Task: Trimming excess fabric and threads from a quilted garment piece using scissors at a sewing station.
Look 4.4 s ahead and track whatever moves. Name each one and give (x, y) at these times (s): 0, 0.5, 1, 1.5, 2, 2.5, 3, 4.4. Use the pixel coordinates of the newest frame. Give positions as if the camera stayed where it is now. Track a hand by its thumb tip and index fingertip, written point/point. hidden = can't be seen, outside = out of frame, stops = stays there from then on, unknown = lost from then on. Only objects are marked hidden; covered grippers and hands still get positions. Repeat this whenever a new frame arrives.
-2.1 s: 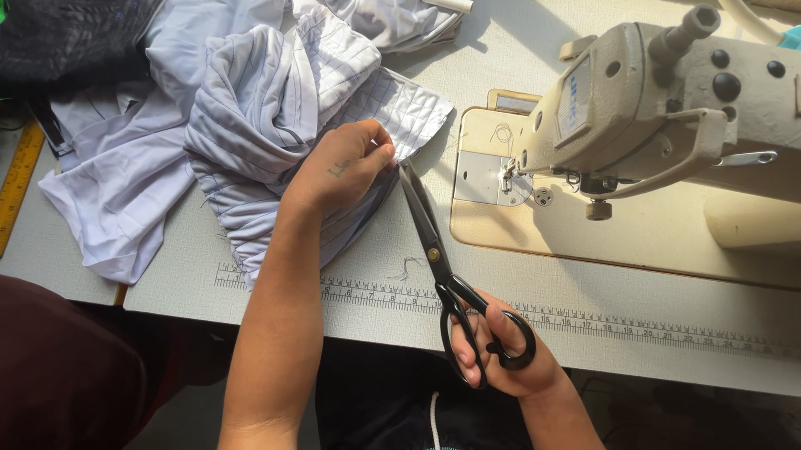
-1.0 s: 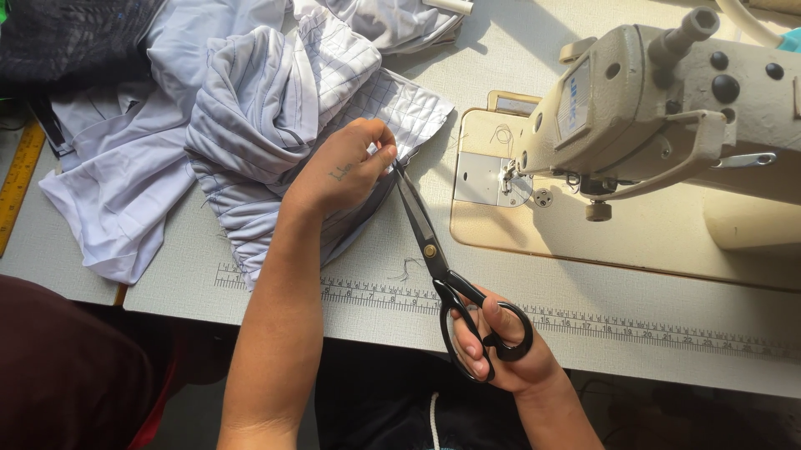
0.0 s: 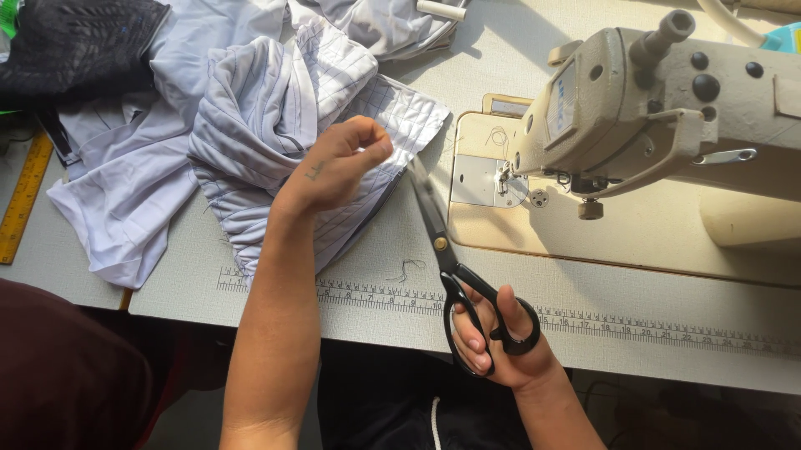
black tailor's scissors: (444, 252) (608, 374) (714, 303) (699, 301) (535, 284) (494, 212) (490, 210) (561, 322)
white quilted garment piece: (300, 138) (378, 240) (396, 270) (395, 262) (386, 252) (379, 253) (378, 255) (391, 265)
left hand: (391, 142)/(380, 159) (429, 346)/(413, 332) (472, 329)/(466, 284) (398, 167)/(385, 149) (433, 117)/(433, 124) (429, 111)/(427, 128) (423, 107)/(427, 123) (421, 107)/(417, 124)
right hand: (510, 293)/(452, 297) outside/(629, 422) (707, 375)/(742, 353) (702, 376)/(723, 359) (550, 359)/(565, 327) (492, 279)/(524, 254) (502, 276)/(517, 253) (566, 398)/(586, 362)

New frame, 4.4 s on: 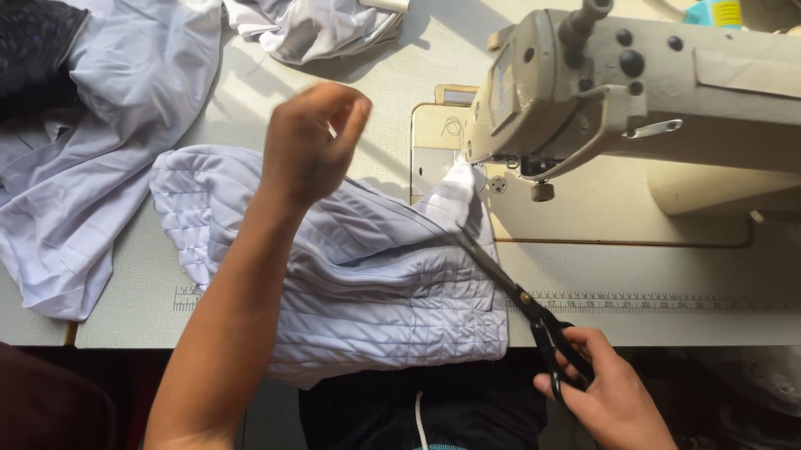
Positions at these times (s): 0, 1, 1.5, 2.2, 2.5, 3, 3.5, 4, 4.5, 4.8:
black tailor's scissors: (529, 305) (665, 251) (673, 252) stops
white quilted garment piece: (350, 269) (365, 327) (381, 322) (384, 279) (386, 278) (377, 264) (380, 263) (382, 261) stops
left hand: (364, 103)/(361, 121) (475, 407)/(499, 393) (481, 417)/(474, 392) (312, 208)/(307, 203) (350, 212)/(352, 181) (395, 216)/(381, 172) (401, 224)/(383, 172) (401, 223)/(383, 171) (359, 276)/(321, 216) (358, 276)/(320, 218)
right hand: (540, 379)/(556, 341) (669, 321)/(699, 290) (591, 392)/(565, 373) (511, 202)/(496, 192) (486, 233)/(481, 210) (465, 225)/(476, 188) (467, 230)/(478, 192) (468, 229)/(480, 188) (469, 297)/(491, 238) (469, 299)/(491, 238)

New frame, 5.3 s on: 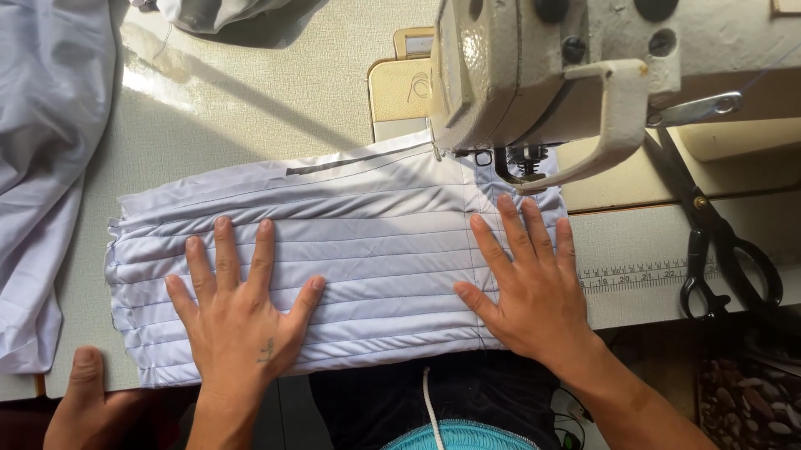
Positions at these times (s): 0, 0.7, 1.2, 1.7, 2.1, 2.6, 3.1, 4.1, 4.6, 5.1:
white quilted garment piece: (340, 260) (337, 238) (339, 220) (344, 209) (346, 198) (347, 181) (342, 143) (310, 73) (312, 55) (304, 72)
left hand: (320, 283)/(266, 223) (307, 219)/(254, 160) (292, 146)/(238, 90) (310, 165)/(252, 91) (333, 295)/(282, 228) (323, 271)/(275, 202) (310, 199)/(264, 137) (289, 90)/(242, 37) (284, 68)/(241, 28) (276, 102)/(221, 56)
right hand: (458, 289)/(475, 218) (470, 212)/(471, 156) (478, 141)/(492, 164) (474, 183)/(485, 151) (465, 301)/(479, 230) (467, 278)/(480, 208) (470, 207)/(474, 143) (477, 124)/(487, 117) (491, 119)/(496, 108) (525, 144)/(527, 128)

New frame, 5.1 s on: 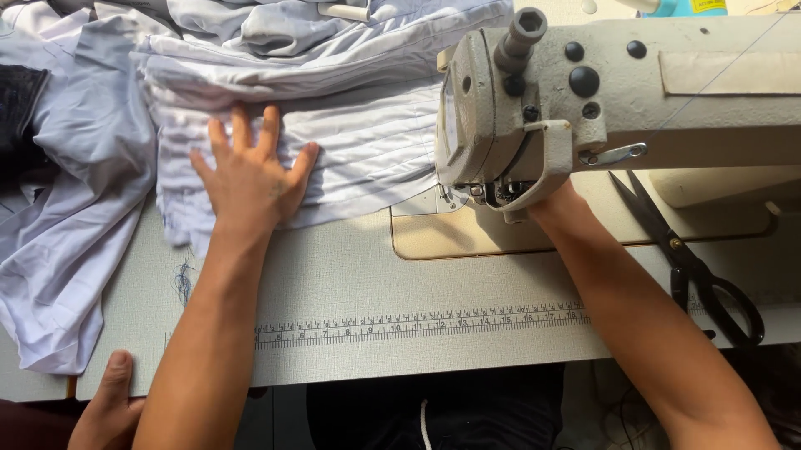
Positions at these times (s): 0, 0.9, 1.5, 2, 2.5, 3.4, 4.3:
black tailor's scissors: (678, 251) (684, 263) (684, 295) (399, 331) (370, 250) (447, 355) (614, 289)
white quilted garment piece: (340, 125) (228, 233) (203, 229) (205, 235) (202, 232) (196, 226) (196, 226)
left hand: (311, 148)/(271, 111) (364, 168)/(357, 120) (316, 147)/(289, 170) (325, 160)/(301, 154) (318, 160)/(296, 155) (370, 167)/(366, 147) (405, 156)/(393, 166)
right hand: (518, 186)/(519, 174) (705, 339)/(717, 295) (723, 360)/(718, 329) (483, 383)/(434, 372) (427, 282)/(394, 297) (512, 428)/(489, 402) (671, 347)/(643, 334)

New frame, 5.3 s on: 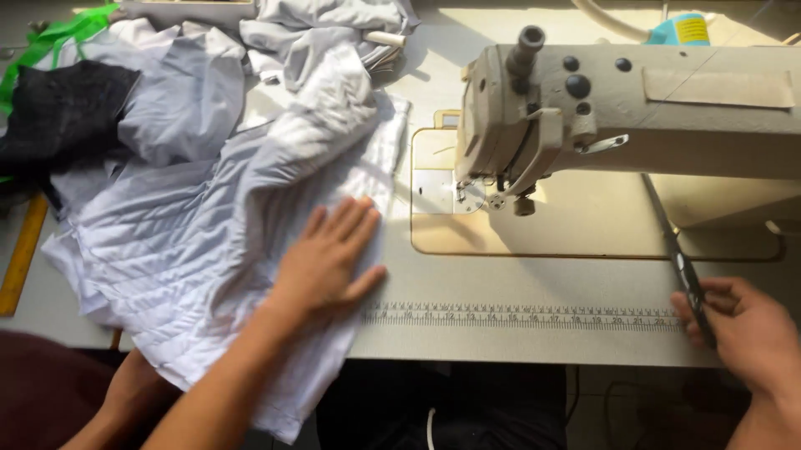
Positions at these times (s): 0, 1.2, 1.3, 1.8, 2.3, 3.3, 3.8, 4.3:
black tailor's scissors: (680, 256) (481, 326) (482, 322) (483, 311) (477, 302) (485, 277) (483, 267) (487, 254)
white quilted garment piece: (250, 238) (287, 267) stops
left hand: (385, 268)/(376, 210) (417, 224)/(412, 231) (418, 224)/(411, 231) (419, 224)/(414, 229) (416, 222)/(414, 226) (410, 189)/(408, 189) (406, 187)/(410, 186) (404, 185)/(411, 184)
right hand: (677, 299)/(695, 291) (483, 413)/(511, 372) (481, 411)/(512, 368) (486, 395)/(517, 357) (488, 381)/(510, 348) (489, 354)/(514, 323) (505, 342)/(523, 307) (515, 332)/(530, 296)

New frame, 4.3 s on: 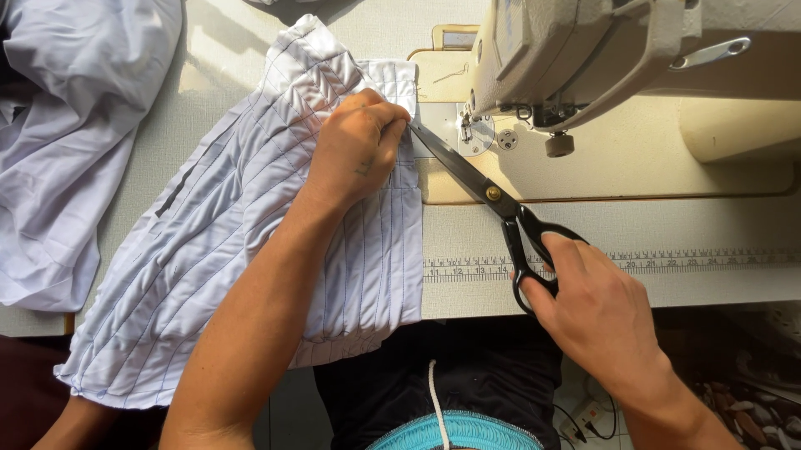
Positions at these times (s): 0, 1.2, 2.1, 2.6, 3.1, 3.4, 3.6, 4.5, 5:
black tailor's scissors: (499, 200) (506, 183) (504, 173) (505, 172) (504, 172) (499, 166) (508, 166) (514, 209) (512, 211)
white quilted garment piece: (268, 222) (263, 225) (264, 226) (263, 226) (259, 227) (259, 230) (259, 228) (274, 240) (280, 244)
left hand: (402, 122)/(408, 122) (401, 120)/(406, 125) (401, 119)/(405, 127) (399, 118)/(406, 124) (402, 121)/(409, 123) (400, 120)/(409, 122) (397, 112)/(401, 118) (399, 48)/(398, 58) (406, 75)/(402, 85)
right hand: (531, 283)/(549, 244) (557, 270)/(573, 228) (570, 254)/(593, 243) (574, 254)/(599, 246) (576, 254)/(603, 244) (565, 250)/(596, 236) (569, 250)/(594, 225) (525, 283)/(547, 254) (520, 284)/(534, 267)

